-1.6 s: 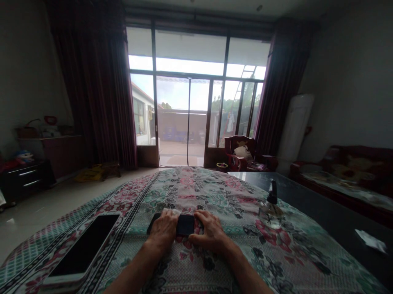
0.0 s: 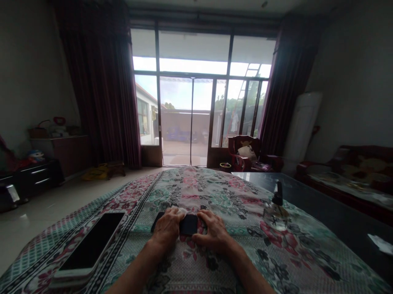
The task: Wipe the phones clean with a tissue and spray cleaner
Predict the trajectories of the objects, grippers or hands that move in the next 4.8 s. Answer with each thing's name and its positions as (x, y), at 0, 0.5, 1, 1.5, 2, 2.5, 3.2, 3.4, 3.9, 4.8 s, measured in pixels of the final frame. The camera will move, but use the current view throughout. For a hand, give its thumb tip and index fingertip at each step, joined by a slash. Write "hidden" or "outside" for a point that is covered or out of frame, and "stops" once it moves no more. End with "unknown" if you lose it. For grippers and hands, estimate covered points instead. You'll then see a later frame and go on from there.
white tissue: (181, 213) (171, 213) (176, 220) (174, 227) (159, 222) (159, 224) (159, 228) (160, 227) (160, 228) (196, 224)
left hand: (180, 219)/(187, 217) (169, 216)/(177, 209) (170, 230)/(181, 221) (164, 237)/(179, 234) (155, 227)/(165, 225) unknown
right hand: (195, 238)/(196, 215) (194, 238)/(196, 213) (192, 245)/(195, 217) (192, 245)/(194, 216) (193, 243)/(195, 216) (193, 242)/(194, 216) stops

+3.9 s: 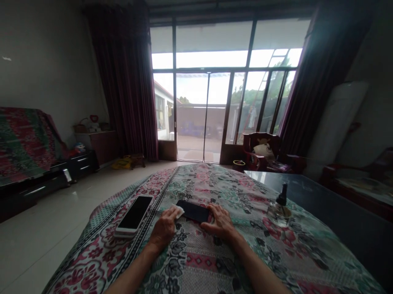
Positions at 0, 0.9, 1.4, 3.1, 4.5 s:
white tissue: (178, 212) (206, 212) (182, 202) (204, 214) (205, 211)
left hand: (172, 219)/(181, 209) (204, 218)/(211, 215) (182, 207)/(188, 202) (201, 225)/(208, 220) (201, 219)/(208, 214)

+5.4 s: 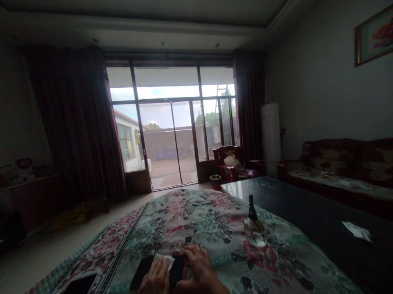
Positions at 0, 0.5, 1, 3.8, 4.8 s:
white tissue: (163, 262) (171, 263) hidden (163, 271) (156, 261)

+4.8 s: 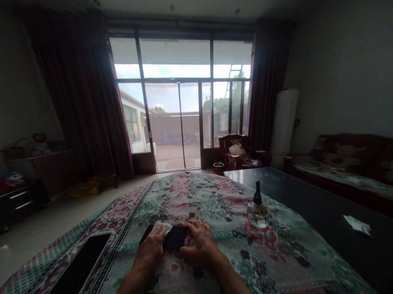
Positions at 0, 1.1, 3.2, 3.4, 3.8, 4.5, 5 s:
dark smartphone with red edge: (167, 237) (166, 244) (164, 248) (164, 249) (166, 250) (167, 249) (173, 249)
white tissue: (162, 229) (146, 247) (181, 250) (175, 255) (153, 261) (175, 241) (165, 242)
left hand: (160, 240)/(168, 228) (143, 238)/(152, 236) (178, 263)/(181, 267) (167, 265)/(176, 267) (146, 264)/(155, 265) (168, 245)/(178, 244) (169, 237)/(174, 220)
right hand: (180, 255)/(183, 229) (184, 258)/(179, 232) (190, 265)/(183, 231) (190, 265)/(184, 231) (190, 263)/(183, 231) (190, 262)/(183, 231) (187, 242)/(182, 227)

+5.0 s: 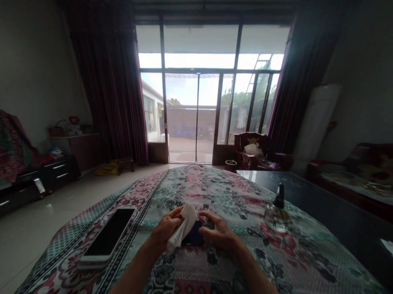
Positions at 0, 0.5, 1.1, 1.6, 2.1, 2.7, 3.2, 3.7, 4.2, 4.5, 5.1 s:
dark smartphone with red edge: (189, 234) (181, 232) (185, 234) (183, 234) (183, 226) (183, 223) (183, 223) (183, 220) stops
white tissue: (182, 226) (191, 231) (205, 228) (201, 222) (209, 224) (210, 227) (208, 231) (206, 232) (206, 234) stops
left hand: (187, 222)/(191, 208) (193, 216)/(189, 203) (179, 223)/(186, 212) (191, 251)/(194, 216) (191, 238)/(193, 211) (186, 225)/(192, 207) stops
right hand: (202, 230)/(198, 215) (190, 216)/(187, 217) (203, 224)/(202, 222) (204, 222)/(200, 222) (205, 212)/(204, 215) (203, 205)/(200, 202) (205, 207)/(201, 206) (200, 211)/(195, 207) stops

